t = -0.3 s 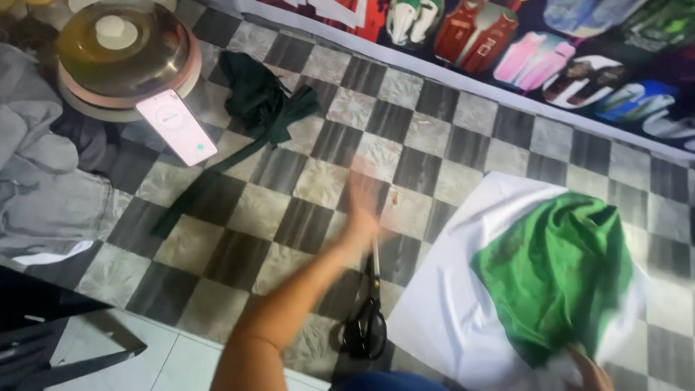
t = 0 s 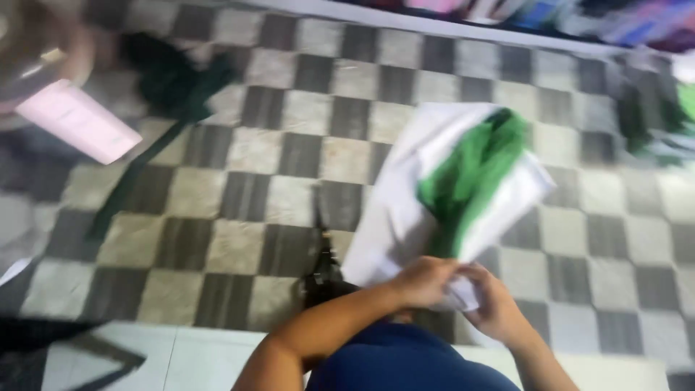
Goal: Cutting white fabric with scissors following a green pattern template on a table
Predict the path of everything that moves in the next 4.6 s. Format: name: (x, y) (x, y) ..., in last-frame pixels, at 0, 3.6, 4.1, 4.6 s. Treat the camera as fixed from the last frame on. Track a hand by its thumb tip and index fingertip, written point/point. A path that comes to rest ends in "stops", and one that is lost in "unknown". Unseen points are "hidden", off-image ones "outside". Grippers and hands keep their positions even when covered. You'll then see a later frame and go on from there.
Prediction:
white fabric with green printed panel: (451, 195) (538, 231) (539, 239) (527, 230)
left hand: (446, 289)/(458, 274) (277, 251)/(277, 250) (333, 279)/(340, 272) (320, 214)/(322, 213)
right hand: (465, 292)/(465, 264) outside outside outside

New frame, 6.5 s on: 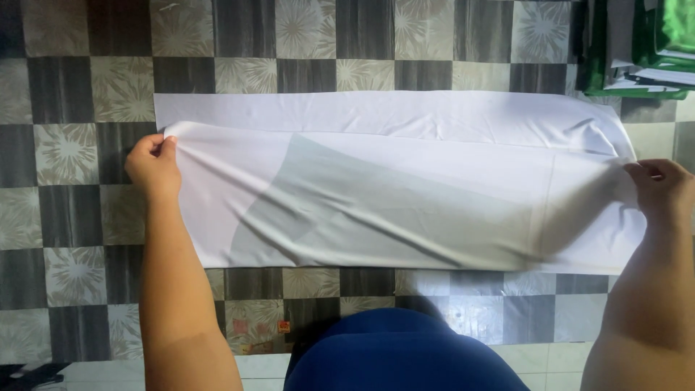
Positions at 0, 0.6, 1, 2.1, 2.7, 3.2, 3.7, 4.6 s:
white fabric with green printed panel: (396, 185) (383, 187) (376, 181) (394, 182) (372, 181) (377, 180) (404, 206) (404, 206)
left hand: (170, 137)/(167, 137) (177, 212)/(167, 200) (164, 193)/(156, 175) (176, 131)/(180, 117) (163, 123)/(164, 119) (159, 123)/(161, 118) (248, 186)/(234, 161) (235, 286)/(218, 263)
right hand: (628, 165)/(636, 165) (630, 206)/(644, 196) (618, 169)/(633, 151) (615, 155)/(613, 152) (626, 150)/(624, 146) (623, 141)/(619, 136) (582, 181)/(598, 162) (585, 258)/(619, 236)

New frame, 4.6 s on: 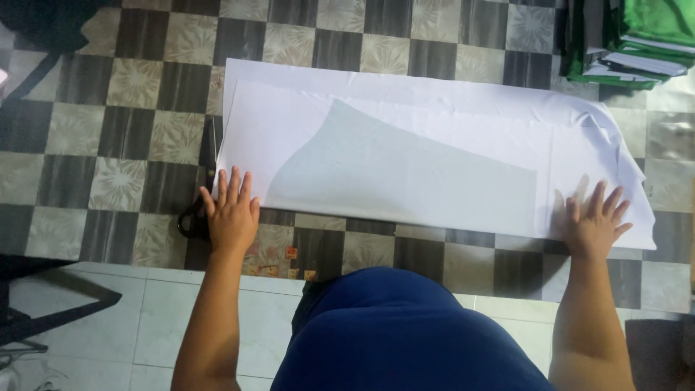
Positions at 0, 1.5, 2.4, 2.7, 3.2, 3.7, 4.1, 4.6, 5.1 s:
black tailor's scissors: (201, 201) (297, 200) (537, 316) (536, 302) (536, 287) (537, 284) (543, 274) (536, 259) (538, 254)
left hand: (257, 197)/(246, 171) (270, 225)/(286, 217) (453, 237)/(462, 225) (444, 227)/(445, 218) stops
right hand: (573, 198)/(603, 182) (290, 267)/(288, 248) (563, 350)/(542, 352) (558, 331)/(541, 333) (555, 311)/(541, 318) (548, 311)/(543, 320) (561, 297)/(551, 307) (547, 281)/(542, 292) (548, 276)/(545, 287)

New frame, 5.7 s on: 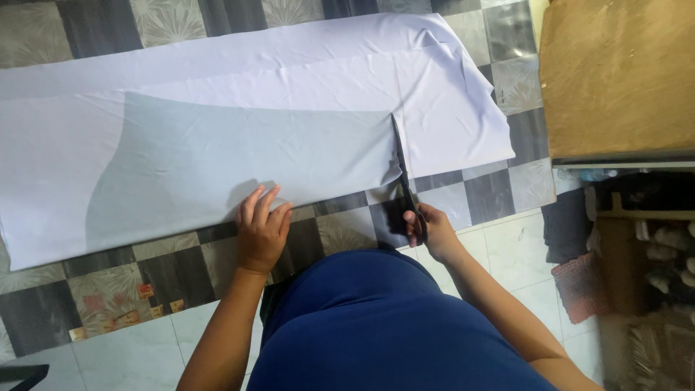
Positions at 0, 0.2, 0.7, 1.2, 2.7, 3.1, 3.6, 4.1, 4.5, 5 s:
white fabric with green printed panel: (248, 139) (248, 139) (248, 139) (248, 139) (248, 139) (248, 139) (205, 137) (210, 135) (178, 144) (135, 160)
black tailor's scissors: (406, 182) (406, 181) (403, 161) (402, 142) (391, 75) (453, 96) (422, 151) (308, 212) (300, 234) (396, 194)
small white fabric offcut: hidden hidden hidden hidden hidden (451, 106) (484, 122) stops
left hand: (290, 210)/(289, 206) (290, 210)/(289, 206) (289, 210)/(288, 206) (289, 209)/(289, 206) (290, 212)/(289, 208) (290, 211)/(288, 207) (144, 219)/(121, 208) (47, 188)/(3, 166) outside (291, 242)/(278, 226)
right hand: (400, 212)/(406, 220) (401, 208)/(406, 218) (400, 178)/(399, 191) (400, 159)/(399, 174) (387, 95)/(396, 109) (462, 132)/(474, 114) (423, 179)/(430, 152) (330, 249)/(330, 222) (310, 275)/(319, 247) (415, 224)/(413, 209)

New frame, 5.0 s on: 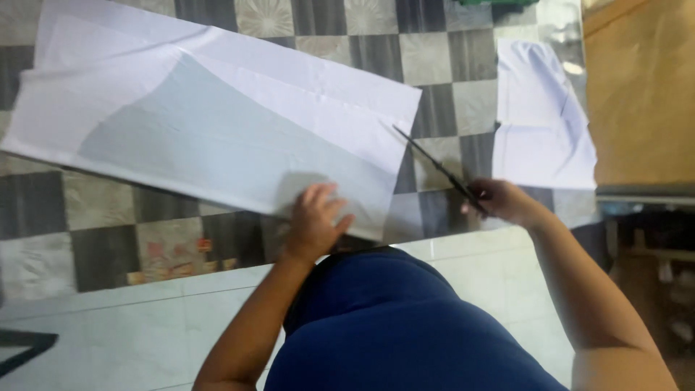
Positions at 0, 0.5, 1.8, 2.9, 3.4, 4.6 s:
white fabric with green printed panel: (212, 119) (260, 131) stops
black tailor's scissors: (450, 177) (472, 190) (450, 176) (428, 186) (419, 183) (388, 172)
left hand: (349, 210)/(339, 193) (392, 206)/(386, 201) (391, 203)/(386, 202) (392, 205)/(386, 204) (391, 207)/(385, 205) (312, 227)/(292, 214)
right hand: (468, 206)/(465, 194) (500, 214)/(493, 209) (486, 196)/(494, 194) (449, 213)/(457, 210) (434, 210)/(444, 206) (402, 197)/(412, 193)

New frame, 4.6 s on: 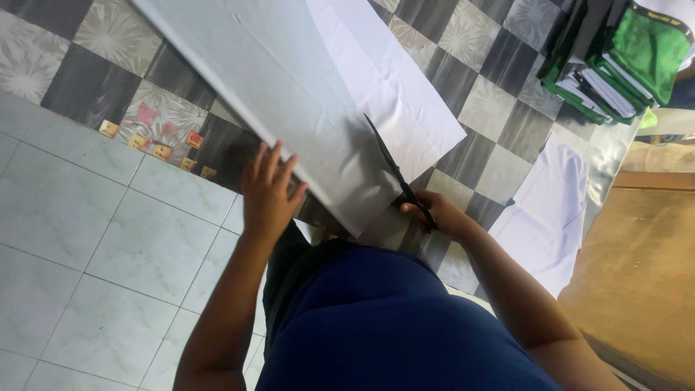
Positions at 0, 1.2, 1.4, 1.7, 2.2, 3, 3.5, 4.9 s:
black tailor's scissors: (401, 179) (384, 148) (379, 138) (376, 132) (371, 118) (361, 97) (360, 97) (343, 72)
left hand: (305, 183)/(297, 159) (226, 113)/(211, 75) (226, 113)/(214, 72) (226, 111)/(218, 74) (225, 105)/(217, 71) (224, 101)/(215, 68) stops
right hand: (400, 208)/(410, 212) (384, 186)/(392, 188) (379, 176)/(389, 182) (375, 165)/(386, 173) (370, 151)/(382, 157) (359, 130)/(370, 139) (359, 129)/(369, 137) (342, 104)/(353, 118)

